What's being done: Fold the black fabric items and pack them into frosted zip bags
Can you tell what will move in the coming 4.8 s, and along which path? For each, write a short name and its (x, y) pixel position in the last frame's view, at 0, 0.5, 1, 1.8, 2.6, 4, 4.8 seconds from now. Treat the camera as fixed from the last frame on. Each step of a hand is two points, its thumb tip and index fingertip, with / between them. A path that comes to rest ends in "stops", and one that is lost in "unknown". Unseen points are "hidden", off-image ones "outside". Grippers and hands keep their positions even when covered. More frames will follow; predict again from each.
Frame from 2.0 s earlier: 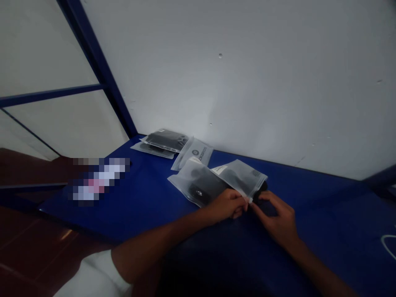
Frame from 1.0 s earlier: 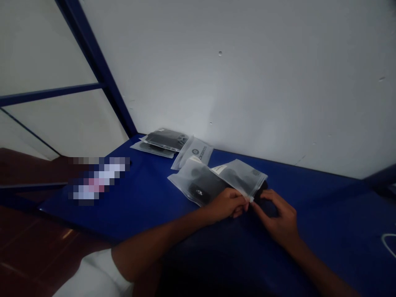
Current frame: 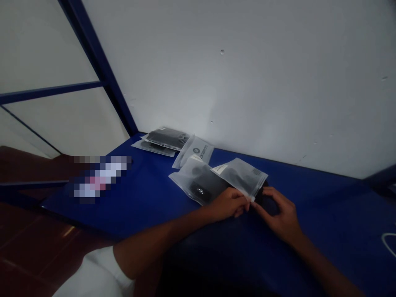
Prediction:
frosted zip bag: (243, 176) (243, 176) (243, 176) (243, 176) (236, 179) (235, 174) (228, 173)
folded black fabric: (256, 188) (255, 189) (255, 190) (256, 191) (252, 200) (254, 188) (238, 181)
left hand: (252, 200)/(247, 211) (251, 201)/(247, 212) (250, 201)/(247, 212) (250, 201)/(246, 213) (233, 191)/(220, 198) (259, 225)/(267, 219) (252, 208)/(257, 203)
right hand: (255, 201)/(257, 198) (254, 203)/(256, 199) (253, 203)/(256, 200) (253, 204)/(256, 201) (261, 200)/(267, 181) (257, 194)/(252, 192) (259, 196)/(257, 194)

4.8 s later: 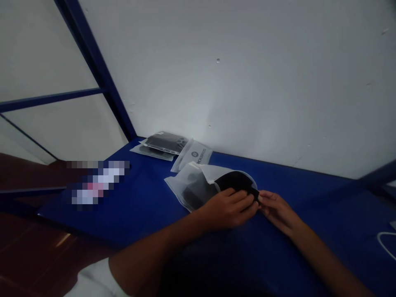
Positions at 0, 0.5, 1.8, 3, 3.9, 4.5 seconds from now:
left hand: (250, 210)/(255, 205) (244, 206)/(246, 204) (246, 212)/(246, 210) (245, 215)/(247, 211) (245, 214)/(244, 211) (245, 216)/(244, 214)
right hand: (256, 198)/(254, 196) (250, 199)/(250, 198) (249, 202)/(248, 200) (249, 200)/(248, 201) (255, 205)/(250, 205) (254, 206)/(250, 205)

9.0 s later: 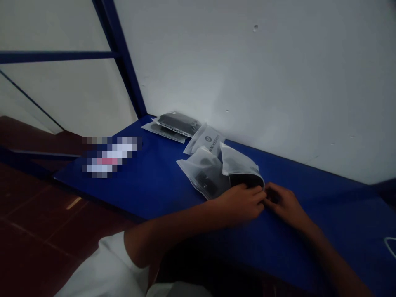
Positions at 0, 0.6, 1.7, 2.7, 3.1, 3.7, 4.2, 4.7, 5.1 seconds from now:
frosted zip bag: (239, 164) (240, 165) (259, 168) (268, 179) (282, 190) (290, 193) (276, 185) (276, 179) (279, 184)
folded black fabric: (245, 180) (245, 180) (249, 168) (254, 174) (264, 184) (285, 181) (272, 184) (272, 182) (282, 189)
left hand: (257, 211)/(257, 207) (256, 212)/(255, 207) (258, 199)/(261, 192) (253, 186)/(256, 184) (259, 202)/(263, 200) (270, 196)/(268, 198) (268, 190)/(262, 191) (258, 180)/(261, 176) (265, 187)/(267, 188)
right hand: (261, 196)/(264, 197) (260, 196)/(262, 197) (273, 197)/(268, 199) (265, 205)/(267, 215) (277, 213)/(274, 220) (313, 197)/(308, 211) (265, 207)/(274, 183) (277, 199)/(269, 180) (269, 204)/(273, 184)

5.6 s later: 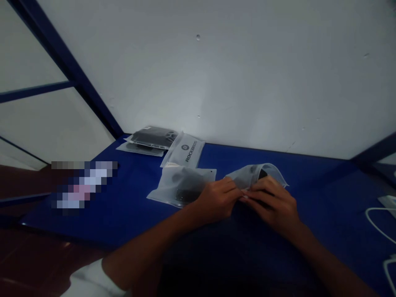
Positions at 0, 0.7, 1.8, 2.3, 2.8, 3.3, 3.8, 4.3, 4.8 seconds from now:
frosted zip bag: (257, 181) (251, 182) (256, 197) (253, 198) (245, 195) (236, 186) (238, 184) (239, 186) (245, 182)
folded black fabric: (259, 181) (253, 184) (256, 200) (253, 200) (245, 198) (242, 192) (240, 187) (239, 189) (253, 180)
frosted zip bag with black logo fabric inside: (181, 186) (181, 186) (181, 186) (181, 186) (170, 189) (167, 190) (163, 190) (157, 190) (157, 190)
left hand: (240, 194)/(240, 198) (238, 194)/(238, 190) (233, 187)/(234, 191) (231, 185)/(229, 187) (237, 189)/(242, 185) (245, 196)/(243, 195) (232, 188)/(235, 189) (233, 185)/(229, 186) (222, 176)/(223, 178)
right hand: (246, 196)/(242, 194) (251, 191)/(248, 189) (274, 196)/(269, 195) (279, 195)/(273, 193) (259, 194)/(254, 191) (255, 196)/(254, 199) (261, 192)/(255, 190) (266, 192)/(258, 190) (269, 180)/(267, 170)

